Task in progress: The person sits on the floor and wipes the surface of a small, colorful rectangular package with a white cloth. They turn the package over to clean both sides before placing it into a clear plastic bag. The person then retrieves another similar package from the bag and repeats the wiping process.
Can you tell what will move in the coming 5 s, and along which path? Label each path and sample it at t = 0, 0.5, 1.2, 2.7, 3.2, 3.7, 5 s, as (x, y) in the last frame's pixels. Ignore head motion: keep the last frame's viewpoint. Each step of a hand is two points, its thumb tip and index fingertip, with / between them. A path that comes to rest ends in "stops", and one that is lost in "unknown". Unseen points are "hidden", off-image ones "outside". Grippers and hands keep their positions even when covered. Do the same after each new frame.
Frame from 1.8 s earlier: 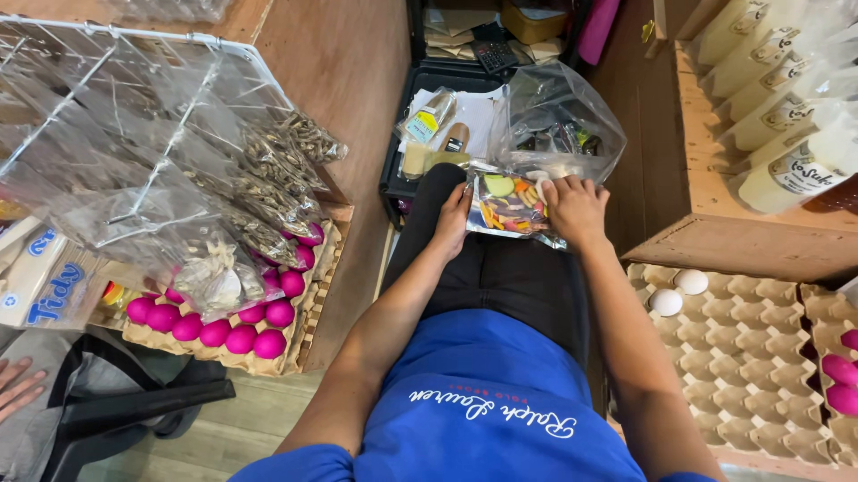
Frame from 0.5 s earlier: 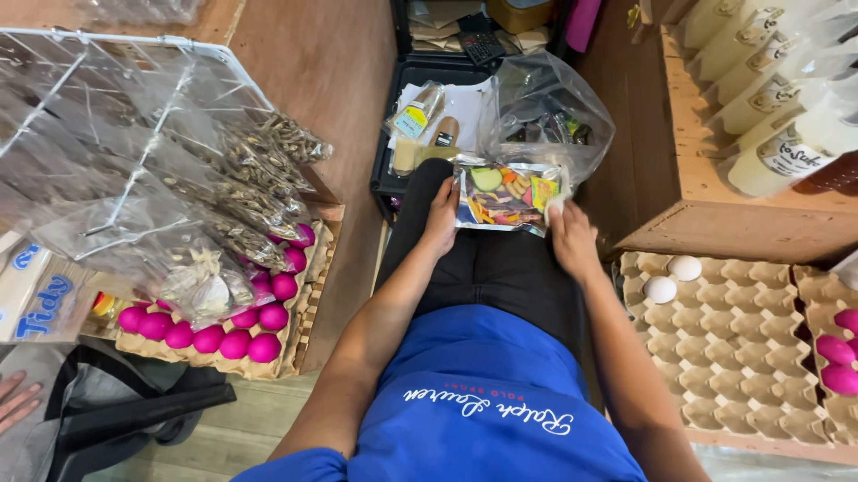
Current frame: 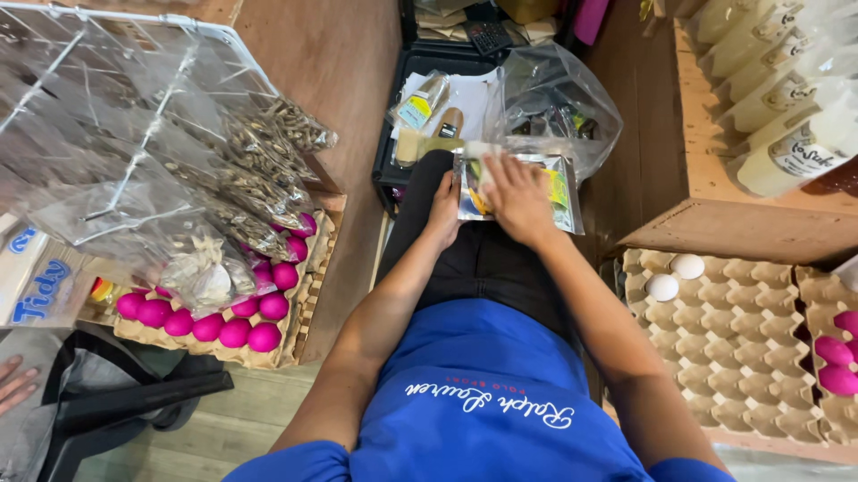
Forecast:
white cloth: (485, 157) (491, 180) (523, 185) (451, 184) (507, 169) (527, 167) (554, 210)
left hand: (464, 164)/(472, 156) (459, 171)/(469, 165) (460, 174)/(470, 169) (471, 181)/(470, 166) (463, 174)/(471, 166) stops
right hand: (482, 187)/(481, 152) (500, 221)/(494, 181) (516, 221)/(513, 176) (454, 202)/(445, 170) (492, 186)/(501, 160) (519, 180)/(518, 163) (552, 221)/(560, 195)

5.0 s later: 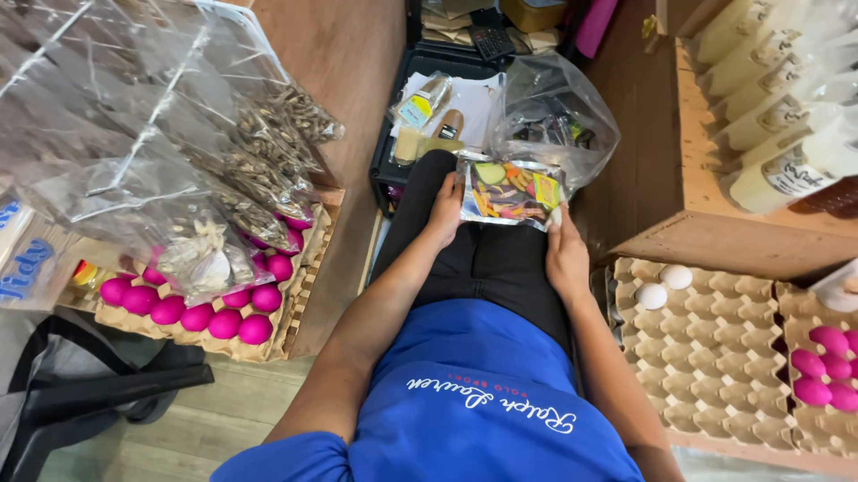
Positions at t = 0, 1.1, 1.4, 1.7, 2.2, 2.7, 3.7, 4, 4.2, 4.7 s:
white cloth: (555, 216) (474, 184) (507, 161) (551, 187) (556, 174) (493, 172) (470, 165) (464, 163) (460, 161) (486, 166)
left hand: (468, 171)/(478, 166) (465, 172)/(476, 167) (465, 177)/(476, 175) (465, 170)/(476, 170) (468, 169)/(477, 163) (466, 168)/(475, 161) (463, 177)/(471, 174) (463, 178)/(470, 177) (463, 180)/(469, 180) (465, 183)/(465, 190)
right hand: (553, 226)/(562, 201) (469, 219)/(465, 186) (499, 172)/(500, 154) (549, 196)/(553, 179) (546, 165)/(550, 169) (489, 181)/(489, 153) (446, 192)/(451, 185) (446, 189)/(454, 184) (450, 208)/(458, 193) (458, 226)/(455, 221)

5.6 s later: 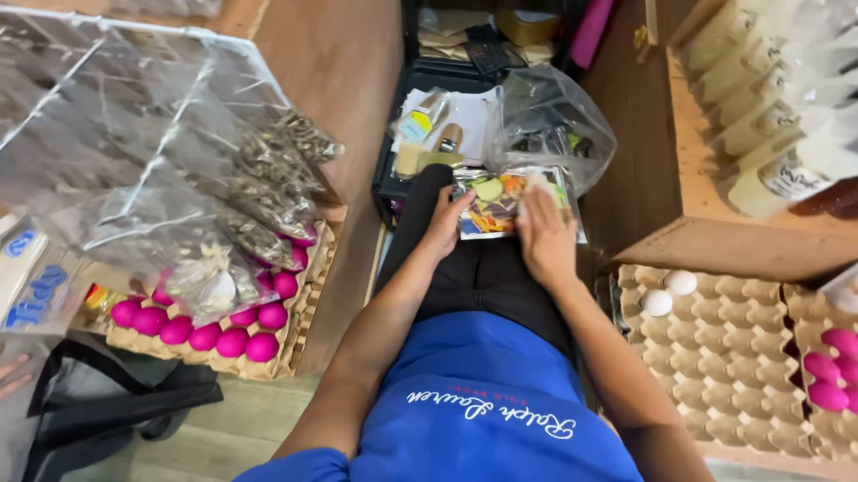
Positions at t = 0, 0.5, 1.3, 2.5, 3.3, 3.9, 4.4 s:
colorful foil snack pouch: (512, 204) (519, 202) (550, 191) (533, 212) (531, 217) stops
white cloth: (536, 183) (506, 177) (627, 154) (492, 195) (477, 191) (485, 195) hidden
left hand: (482, 182)/(468, 180) (483, 180)/(470, 180) (536, 233)/(534, 184) (474, 202)/(475, 200) (464, 199)/(474, 189) (464, 201)/(475, 194) (465, 201)/(474, 197)
right hand: (516, 221)/(521, 195) (486, 184)/(494, 163) (629, 193)/(628, 157) (479, 249)/(481, 209) (458, 203)/(466, 177) (471, 200)/(480, 194) (471, 202)/(478, 196)

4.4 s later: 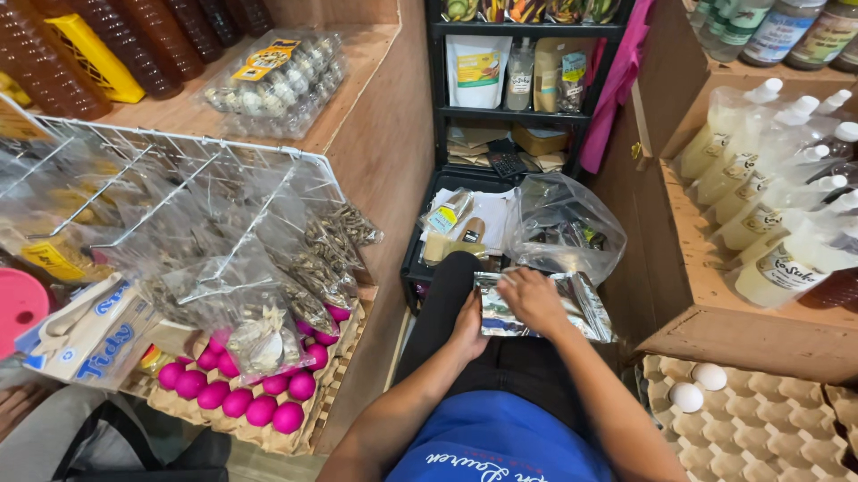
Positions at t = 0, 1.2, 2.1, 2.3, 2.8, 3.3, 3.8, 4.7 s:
white cloth: hidden (480, 287) (502, 311) (516, 321) (542, 316) (509, 291) (563, 280) (548, 294)
right hand: (492, 287)/(499, 283) (478, 340)/(472, 305) (501, 349)/(486, 329) (514, 353)/(500, 339) (531, 350)/(525, 337) (496, 329)/(494, 302) (548, 294)/(550, 285) (528, 329)/(544, 302)

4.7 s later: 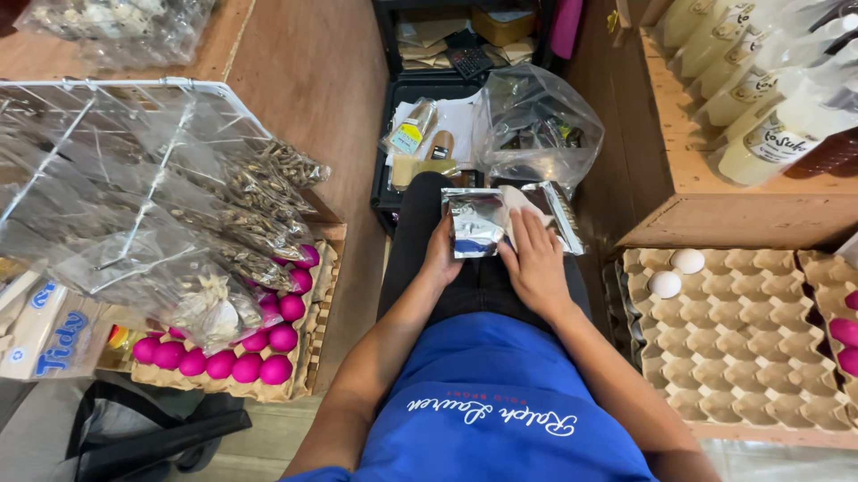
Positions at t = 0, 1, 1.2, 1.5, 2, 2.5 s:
white cloth: (519, 206) (561, 233) (555, 217) (502, 187) (439, 203) (452, 194)
left hand: (462, 204)/(453, 190) (458, 203)/(454, 191) (458, 204)/(453, 192) (460, 202)/(456, 190) (448, 202)/(463, 198) (452, 203)/(466, 208)
right hand: (501, 248)/(515, 216) (548, 265)/(566, 241) (538, 254)/(557, 228) (477, 215)/(486, 190) (431, 257)/(424, 220) (447, 248)/(455, 231)

